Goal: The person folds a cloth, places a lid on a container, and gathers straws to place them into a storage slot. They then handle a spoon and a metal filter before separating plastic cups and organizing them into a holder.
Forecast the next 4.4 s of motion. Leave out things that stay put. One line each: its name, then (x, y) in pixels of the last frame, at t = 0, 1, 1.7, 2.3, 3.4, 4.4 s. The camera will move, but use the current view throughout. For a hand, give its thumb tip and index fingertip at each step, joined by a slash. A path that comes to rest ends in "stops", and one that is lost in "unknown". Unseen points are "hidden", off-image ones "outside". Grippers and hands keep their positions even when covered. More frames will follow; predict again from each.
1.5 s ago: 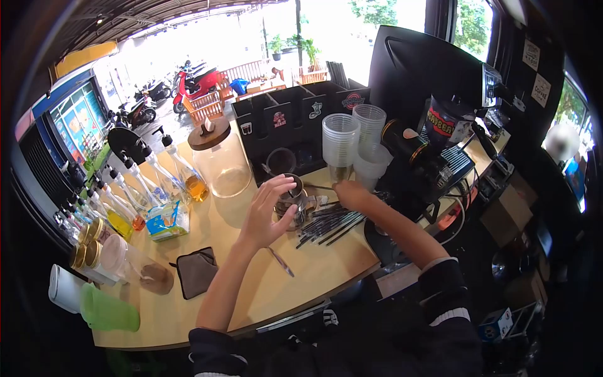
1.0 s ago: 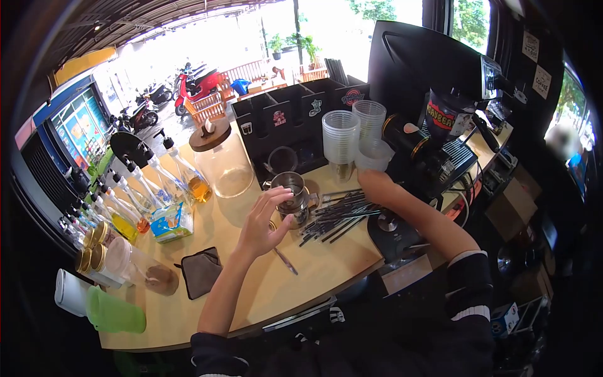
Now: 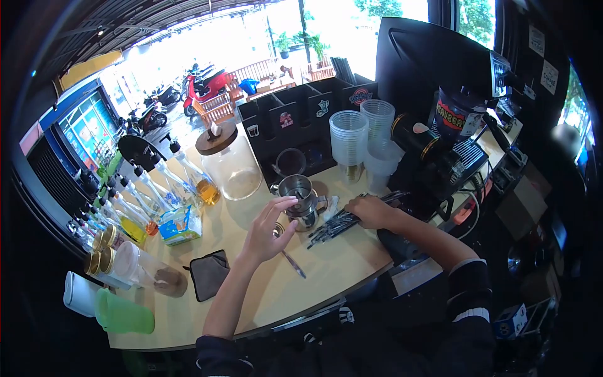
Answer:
large bundle of black wrapped straws: (347, 217) (193, 224) (171, 271) (153, 266) (182, 278) (185, 275)
left hand: (295, 221)/(294, 200) (217, 219)/(211, 191) (175, 234)/(194, 233) (173, 224)/(184, 230) (211, 237)/(213, 243) (212, 238)/(210, 236)
right hand: (362, 217)/(350, 210) (225, 225)/(230, 215) (204, 263)/(194, 235) (223, 251)/(219, 237) (218, 255)/(214, 241) (222, 284)/(226, 276)

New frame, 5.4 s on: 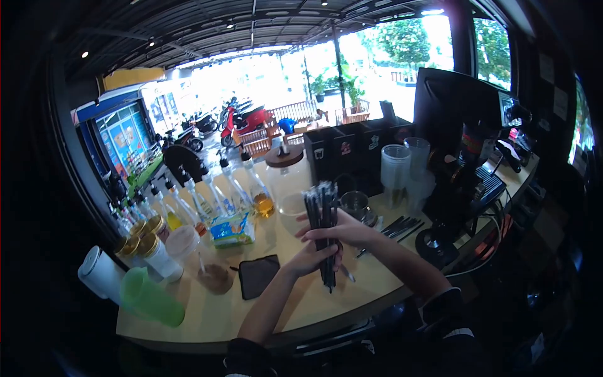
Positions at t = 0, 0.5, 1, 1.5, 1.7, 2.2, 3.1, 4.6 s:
large bundle of black wrapped straws: (325, 234) (394, 114) (404, 93) (392, 111) (392, 117) (389, 116) (383, 110) hidden
left hand: (336, 243)/(339, 248) (368, 158)/(363, 148) (371, 142)/(355, 127) unknown
right hand: (309, 234)/(300, 219) (385, 89)/(383, 94) (399, 75)/(403, 72) (384, 103)/(387, 101) (386, 114)/(388, 114) (397, 120)/(387, 110) (375, 110)/(379, 101) (380, 116)/(379, 109)

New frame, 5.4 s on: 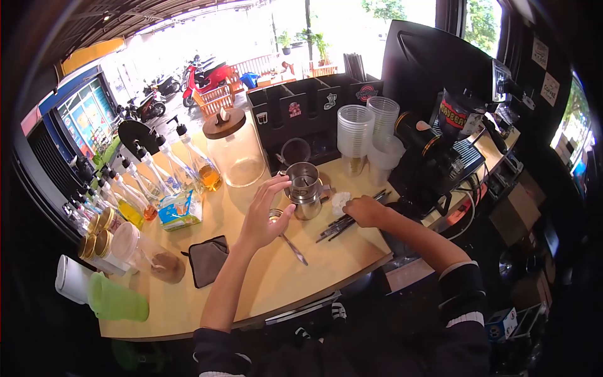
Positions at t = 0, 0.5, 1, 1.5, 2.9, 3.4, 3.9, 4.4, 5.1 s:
small bundle of black wrapped straws: (351, 217) (344, 193) (266, 174) (248, 187) (255, 209) (303, 122) (378, 33) (367, 44) (363, 64)
left hand: (293, 205)/(289, 181) (280, 198)/(274, 175) (285, 209)/(291, 204) (251, 210)/(267, 209) (274, 200)/(271, 214) (312, 143)/(301, 132) (324, 91)/(308, 79) (325, 106)/(306, 86) (327, 112)/(308, 87)
right hand: (356, 214)/(350, 211) (359, 198)/(352, 192) (252, 182)/(246, 190) (240, 191)/(225, 190) (238, 183)/(220, 159) (283, 114)/(285, 118) (374, 7)/(376, 14) (360, 34)/(364, 38) (350, 68)/(368, 59)

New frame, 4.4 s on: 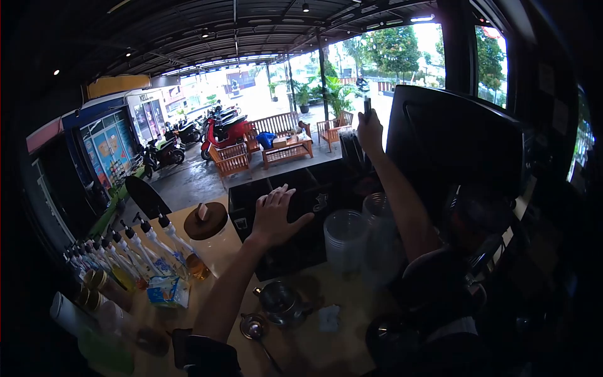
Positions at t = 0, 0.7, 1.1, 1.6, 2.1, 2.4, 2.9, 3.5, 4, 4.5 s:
small bundle of black wrapped straws: (367, 123) (363, 146) (354, 142) (356, 142) hidden hidden hidden (357, 154) stops
left hand: (310, 214)/(290, 186) (312, 222)/(292, 188) (313, 225)/(293, 189) (313, 226)/(294, 189) (314, 226)/(293, 189) (314, 225)/(292, 189) (295, 209)/(279, 179) (232, 289)/(223, 258) (198, 357)/(191, 333) (200, 360)/(195, 352)
right hand: (358, 110)/(363, 114) (347, 154)/(370, 137) (330, 150)/(367, 115) (341, 146)/(351, 129) (323, 133)/(334, 112) (323, 139)/(334, 123) (315, 144)/(322, 128) (226, 240)/(219, 221) (243, 353)/(241, 343) (260, 362)/(258, 354)

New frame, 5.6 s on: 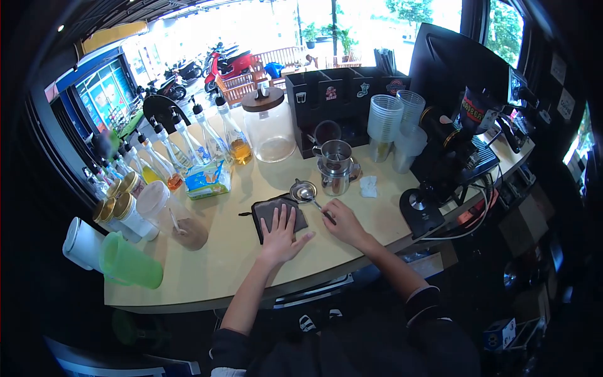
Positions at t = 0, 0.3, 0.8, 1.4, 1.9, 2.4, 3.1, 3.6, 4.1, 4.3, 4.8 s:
folded grey cloth with black trim: (279, 218) (261, 209) stops
long metal spoon: (319, 207) (320, 207) (320, 207) (320, 207) (314, 202) (336, 209) (325, 214) stops
round metal filter lid: (302, 191) (302, 191) (302, 191) (302, 191) (299, 189) (291, 180) (312, 168) (329, 133) (324, 145) (324, 145) (302, 144)
steel mug with metal coffee filter: (335, 168) (335, 168) (328, 165) (325, 161) (325, 161) (325, 161) (325, 161) (325, 161) (325, 161) (325, 161) (303, 162)
right hand: (325, 217)/(325, 211) (357, 178)/(359, 169) (346, 165)/(346, 161) (337, 192)/(342, 185) (319, 208)/(322, 206) (344, 208)/(341, 211) (334, 155)/(306, 156) (343, 119)/(325, 116) (319, 163)/(321, 121) (335, 151)/(341, 127) (321, 164)/(321, 159)

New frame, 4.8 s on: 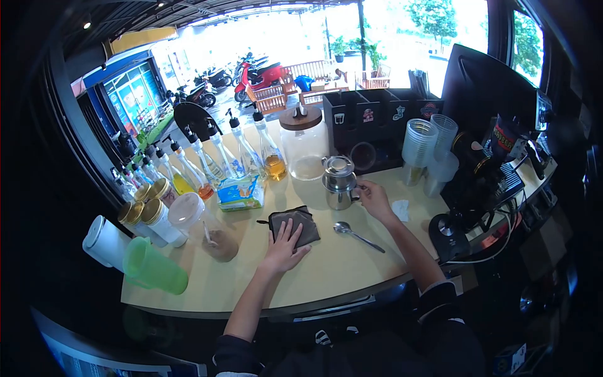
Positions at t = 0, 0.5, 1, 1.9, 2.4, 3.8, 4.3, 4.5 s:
long metal spoon: (358, 237) (358, 237) (355, 232) (332, 227) stops
round metal filter lid: (339, 166) (297, 160) stops
steel mug with metal coffee filter: (339, 184) (301, 177) stops
stack of clear plastic cups: (417, 151) (417, 151) (417, 151) (417, 151) (417, 143) (355, 183) (359, 178) (360, 180)
right hand: (356, 187)/(356, 181) (317, 184)/(319, 178) (358, 234)/(358, 232) (311, 253)/(300, 233) (418, 149)/(419, 140) (383, 181)/(370, 174) (384, 173)/(372, 162) (378, 176)/(373, 167)

